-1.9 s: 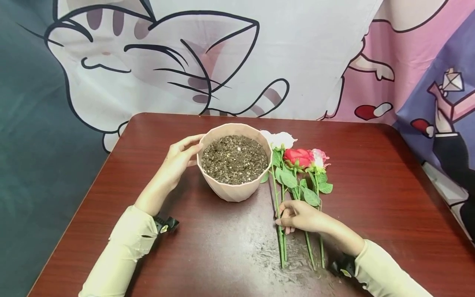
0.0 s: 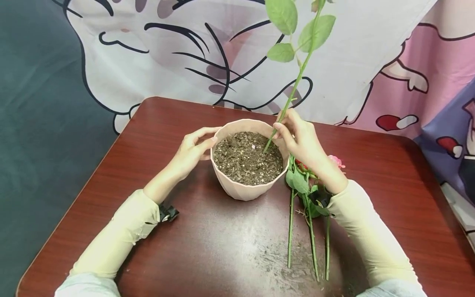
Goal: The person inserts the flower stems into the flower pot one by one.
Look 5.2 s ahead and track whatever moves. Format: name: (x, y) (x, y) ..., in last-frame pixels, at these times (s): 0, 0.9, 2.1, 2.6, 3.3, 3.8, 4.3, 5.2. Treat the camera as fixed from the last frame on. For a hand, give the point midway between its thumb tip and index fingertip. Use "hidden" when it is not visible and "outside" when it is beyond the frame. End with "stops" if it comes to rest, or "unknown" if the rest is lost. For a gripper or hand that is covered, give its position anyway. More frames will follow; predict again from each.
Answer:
white rose: (307, 59) (297, 72) (318, 78) stops
white rose: (292, 181) (292, 181) (292, 181) (292, 181) (292, 181) (292, 179) (304, 169) (409, 87)
right hand: (276, 123) (266, 138) (288, 121) (318, 151) (292, 222) (299, 222) (315, 216) (314, 148)

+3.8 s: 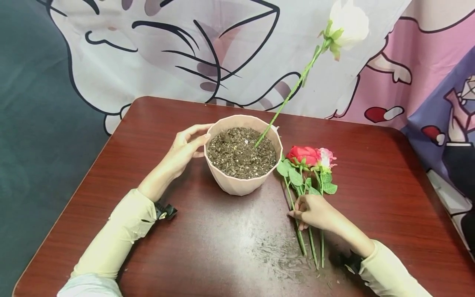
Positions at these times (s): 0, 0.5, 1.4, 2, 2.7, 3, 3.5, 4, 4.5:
white rose: (285, 172) (296, 162) (391, 77) (259, 77) (250, 75) (252, 72) stops
right hand: (293, 215) (308, 207) (304, 140) (242, 130) (237, 135) (238, 134) (236, 129) (263, 120) (302, 166)

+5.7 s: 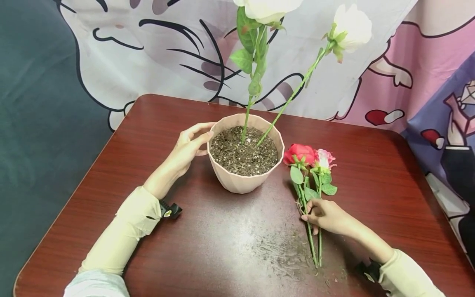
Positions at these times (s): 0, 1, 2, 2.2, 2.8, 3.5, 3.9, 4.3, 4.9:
red rose: (301, 180) (376, 100) (300, 87) (290, 94) (238, 96) (243, 94) (243, 95) (238, 99) (238, 99)
right hand: (306, 218) (333, 138) (264, 136) (257, 139) (241, 143) (244, 140) (242, 137) (241, 136) (259, 141)

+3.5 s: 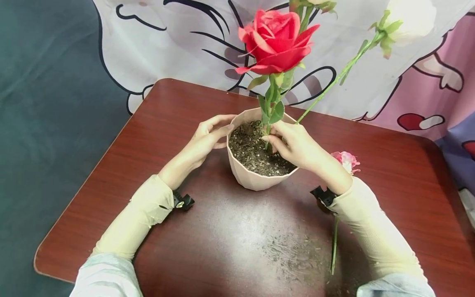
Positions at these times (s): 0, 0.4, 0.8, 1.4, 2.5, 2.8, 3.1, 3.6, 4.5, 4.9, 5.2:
pink rose: (345, 163) (345, 163) (345, 163) (345, 163) (345, 163) (345, 163) (345, 163) (347, 194) (351, 194) (370, 184) (395, 158)
right hand: (266, 137) (265, 134) (264, 132) (283, 140) (358, 204) (353, 218) (344, 227) (341, 238) (346, 237) (352, 224) (368, 201)

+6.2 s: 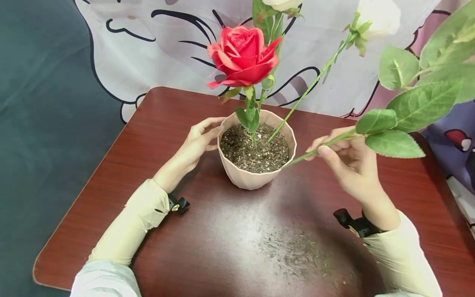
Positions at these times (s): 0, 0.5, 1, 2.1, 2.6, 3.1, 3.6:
pink rose: (423, 99) (355, 84) (310, 83) (297, 82) (294, 84) (297, 86) (308, 83)
right hand: (322, 145) (288, 126) (275, 131) (267, 134) (269, 135) (271, 129) (282, 127)

